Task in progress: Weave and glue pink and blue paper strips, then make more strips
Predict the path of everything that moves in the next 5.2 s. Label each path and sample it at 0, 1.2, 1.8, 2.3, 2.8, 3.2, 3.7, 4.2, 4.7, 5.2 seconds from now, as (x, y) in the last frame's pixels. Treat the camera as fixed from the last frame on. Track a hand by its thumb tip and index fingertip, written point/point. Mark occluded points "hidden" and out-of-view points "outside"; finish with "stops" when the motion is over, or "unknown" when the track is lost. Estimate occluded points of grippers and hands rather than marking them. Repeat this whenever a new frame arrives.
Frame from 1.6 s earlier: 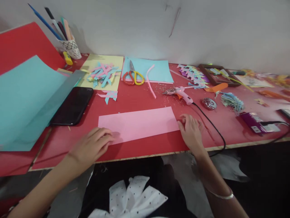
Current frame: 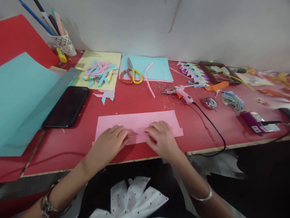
pink paper sheet: (138, 126) (131, 125) (122, 128) (132, 126) (139, 126) (133, 126) (129, 128) (152, 141) (144, 138) (141, 137)
left hand: (129, 137)/(127, 138) (124, 134)/(118, 141) (136, 132)/(133, 137) (119, 131)/(119, 136) (88, 124)/(91, 128) (107, 144)/(109, 142) (121, 160)/(129, 142) (138, 141)/(144, 122) (117, 107)/(111, 93) (107, 123)/(99, 107)
right hand: (148, 134)/(145, 135) (180, 121)/(179, 127) (139, 133)/(142, 135) (147, 127)/(151, 134) (162, 125)/(162, 130) (151, 129)/(152, 131) (151, 110)/(146, 114) (144, 101)/(144, 100) (144, 115)/(140, 116) (150, 121)/(144, 116)

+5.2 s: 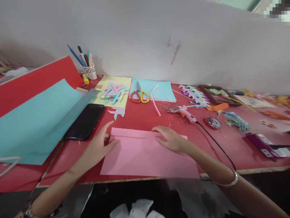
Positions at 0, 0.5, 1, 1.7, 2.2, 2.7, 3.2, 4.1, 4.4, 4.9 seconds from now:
long pink paper strip: hidden hidden hidden hidden hidden (159, 134) (160, 135) (147, 137) (166, 134) (148, 134)
left hand: (119, 137)/(112, 122) (122, 147)/(111, 129) (121, 150)/(110, 143) (122, 152)/(113, 137) (122, 152)/(112, 135) (122, 153)/(115, 136) (120, 153)/(119, 137) (119, 152)/(119, 137) (124, 151)/(122, 137) (125, 151)/(126, 137)
right hand: (156, 138)/(150, 133) (127, 138)/(123, 132) (116, 139)/(118, 132) (116, 130)/(123, 135) (116, 128)/(122, 133) (115, 133)/(125, 133) (123, 131)/(128, 135) (124, 128)/(131, 132) (127, 134)/(135, 135) (132, 128)/(138, 131)

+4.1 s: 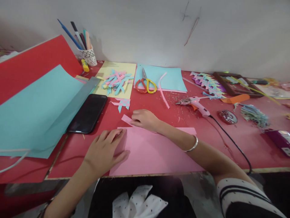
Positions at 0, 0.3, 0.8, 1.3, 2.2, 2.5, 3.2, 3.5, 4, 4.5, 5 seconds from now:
pink paper sheet: (154, 151) (155, 152) (155, 152) (156, 151) (154, 152) (154, 152) (151, 149) (148, 152) (145, 151) (140, 147) (139, 149)
long pink paper strip: (154, 131) (176, 130) (155, 128) (152, 127) (158, 126) (156, 125) (159, 121) (155, 123) (154, 116) (148, 118) (148, 117)
left hand: (125, 147)/(124, 131) (130, 146)/(128, 131) (131, 146)/(132, 132) (130, 147)/(134, 133) (128, 147)/(131, 134) (128, 148)/(130, 134) (124, 148)/(126, 134) (120, 149)/(123, 135) (118, 152)/(123, 135) unknown
right hand: (129, 121)/(137, 125) (133, 129)/(141, 129) (137, 122)/(144, 124) (146, 128)/(149, 127) (155, 129)/(161, 130) (155, 125)/(162, 129) (159, 126)/(167, 126) (158, 124)/(165, 129) (159, 119)/(166, 123) (159, 122)/(162, 124) (157, 125)/(161, 127)

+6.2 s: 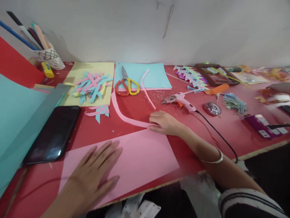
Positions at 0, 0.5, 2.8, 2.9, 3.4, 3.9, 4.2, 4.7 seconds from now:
pink paper sheet: (122, 163) (123, 161) hidden (36, 128) stops
long pink paper strip: (134, 122) (134, 119) (140, 106) (138, 106) (149, 133) (144, 136) (139, 136) (134, 137)
right hand: (146, 127)/(154, 127) (147, 122)/(155, 125) (155, 115)/(150, 116) (154, 116)/(150, 117) (173, 133)/(167, 133) (140, 142)/(140, 140) (140, 137)/(141, 140) (132, 138)/(136, 142)

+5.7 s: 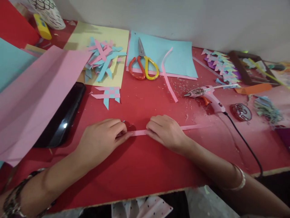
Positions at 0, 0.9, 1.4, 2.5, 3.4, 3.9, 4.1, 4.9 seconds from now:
long pink paper strip: (145, 132) (146, 132) (148, 131) (154, 131) (162, 129) (160, 129) (159, 129) (149, 145)
left hand: (134, 131)/(120, 137) (126, 133)/(117, 135) (116, 144)/(133, 133) (138, 164)/(138, 132) (149, 154)/(149, 132) (153, 157)/(148, 132) (156, 159)/(149, 132) (159, 148)/(156, 142)
right hand: (145, 129)/(150, 133) (144, 129)/(148, 131) (144, 128)/(148, 130) (154, 130)/(158, 132) (170, 128)/(173, 131) (178, 125)/(180, 130) (178, 124)/(182, 128) (173, 145)/(170, 142)

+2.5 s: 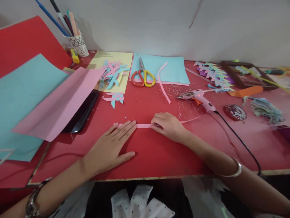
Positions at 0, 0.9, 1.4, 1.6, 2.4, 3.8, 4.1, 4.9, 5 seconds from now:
long pink paper strip: (150, 125) (157, 125) (156, 125) (154, 124) (145, 136) (145, 136) (143, 136) (146, 136) (146, 136)
left hand: (135, 152)/(137, 126) (145, 146)/(146, 127) (148, 148)/(145, 127) (151, 149)/(145, 127) (153, 138)/(151, 136) (150, 132)/(140, 138) (150, 134)/(142, 138) (143, 132)/(138, 136) (143, 132)/(138, 136)
right hand: (150, 125)/(154, 128) (164, 123)/(167, 128) (170, 121)/(174, 126) (171, 121)/(176, 125) (164, 136)/(164, 137) (188, 126)/(190, 132) (196, 126)/(191, 124) (158, 135)/(162, 139) (158, 134)/(162, 139)

